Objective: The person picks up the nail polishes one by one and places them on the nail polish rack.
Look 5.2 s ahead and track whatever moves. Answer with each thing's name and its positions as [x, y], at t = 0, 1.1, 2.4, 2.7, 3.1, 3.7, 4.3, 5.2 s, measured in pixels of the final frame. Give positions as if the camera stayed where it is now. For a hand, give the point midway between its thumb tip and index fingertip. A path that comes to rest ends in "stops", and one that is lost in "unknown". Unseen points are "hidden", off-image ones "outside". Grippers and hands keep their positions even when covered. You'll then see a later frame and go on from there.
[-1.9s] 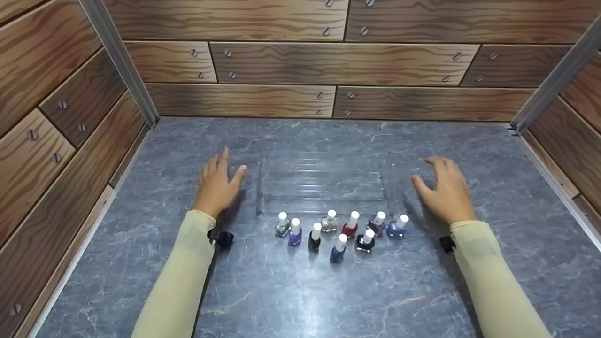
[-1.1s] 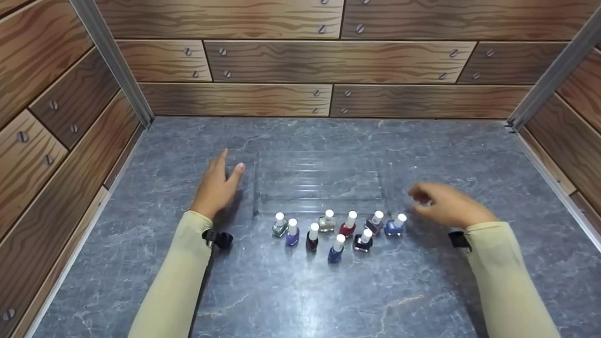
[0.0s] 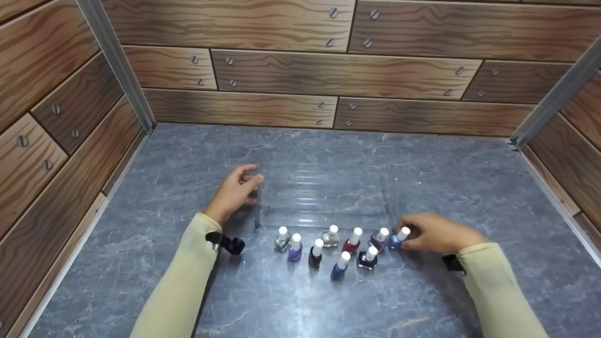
light blue nail polish bottle: [399, 238] [410, 189] [396, 166] [394, 165] [390, 168] stops
clear acrylic nail polish rack: [327, 197] [333, 197] [339, 196] stops
left hand: [270, 176] [279, 182] [287, 188] stops
right hand: [405, 244] [416, 197] [403, 172] [401, 172] [399, 175] [398, 176] [399, 176] [405, 199]

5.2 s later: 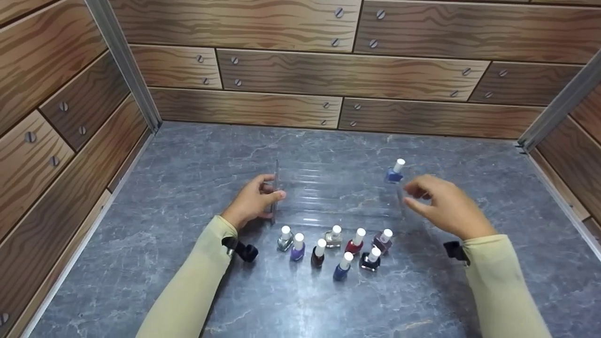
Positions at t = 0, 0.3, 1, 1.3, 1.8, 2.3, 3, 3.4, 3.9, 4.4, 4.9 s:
right hand: [409, 201] [407, 215] [403, 227] [400, 227] [398, 232] [390, 241] [387, 247] [387, 244] stops

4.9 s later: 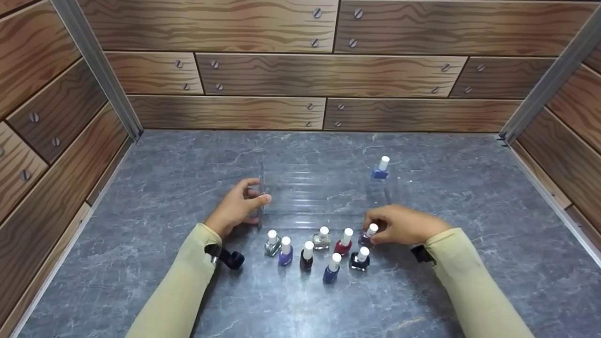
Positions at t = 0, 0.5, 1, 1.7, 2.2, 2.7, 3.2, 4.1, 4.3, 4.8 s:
dark plum nail polish bottle: [368, 236] [368, 235] [368, 236] [368, 235] [369, 236] [369, 236] [370, 238] [373, 194] [370, 186] [360, 182]
right hand: [375, 240] [375, 240] [375, 240] [375, 240] [376, 241] [376, 241] [377, 241] [381, 199] [379, 190] [370, 186]

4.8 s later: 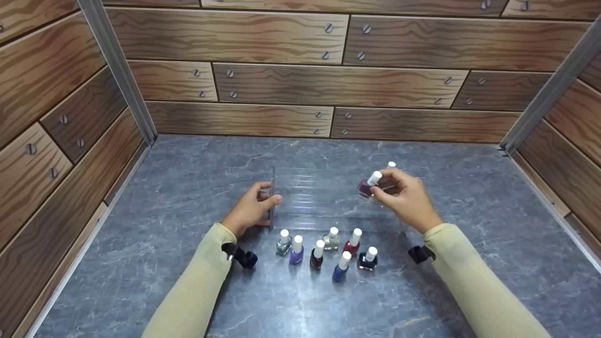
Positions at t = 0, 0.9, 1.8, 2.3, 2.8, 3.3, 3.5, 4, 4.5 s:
dark plum nail polish bottle: [369, 185] [343, 166] [336, 174] stops
right hand: [378, 190] [351, 171] [344, 177] [347, 178] [354, 174] [364, 214] [361, 230] [374, 260] [376, 262]

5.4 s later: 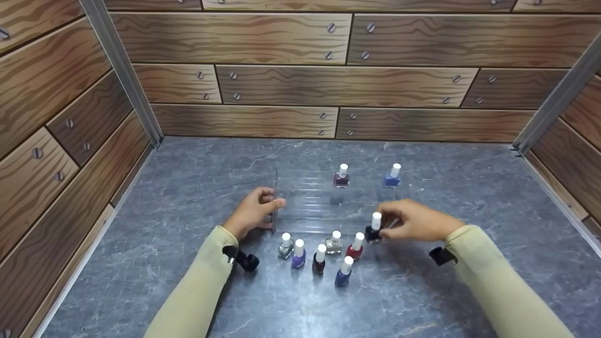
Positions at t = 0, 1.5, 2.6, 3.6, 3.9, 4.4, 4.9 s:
black square nail polish bottle: [374, 229] [356, 181] stops
left hand: [290, 200] [290, 203] [291, 206] [292, 205] [288, 194] stops
right hand: [383, 236] [366, 188] [369, 183] stops

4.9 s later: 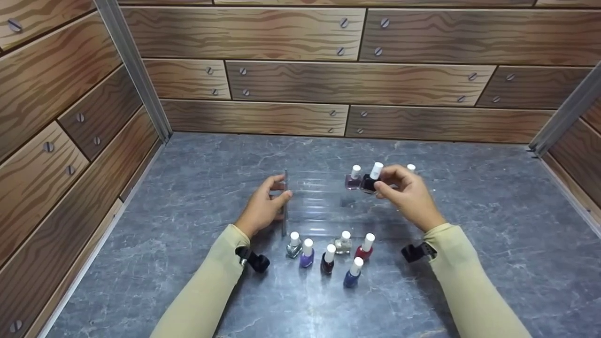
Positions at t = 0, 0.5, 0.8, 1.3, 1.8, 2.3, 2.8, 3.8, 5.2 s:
black square nail polish bottle: [371, 179] [373, 182] [371, 182] [365, 180] [330, 170] [309, 175] [308, 175] [297, 173] [297, 174]
right hand: [382, 187] [383, 189] [381, 189] [374, 187] [342, 178] [321, 182] [320, 183] [308, 179] [411, 202]

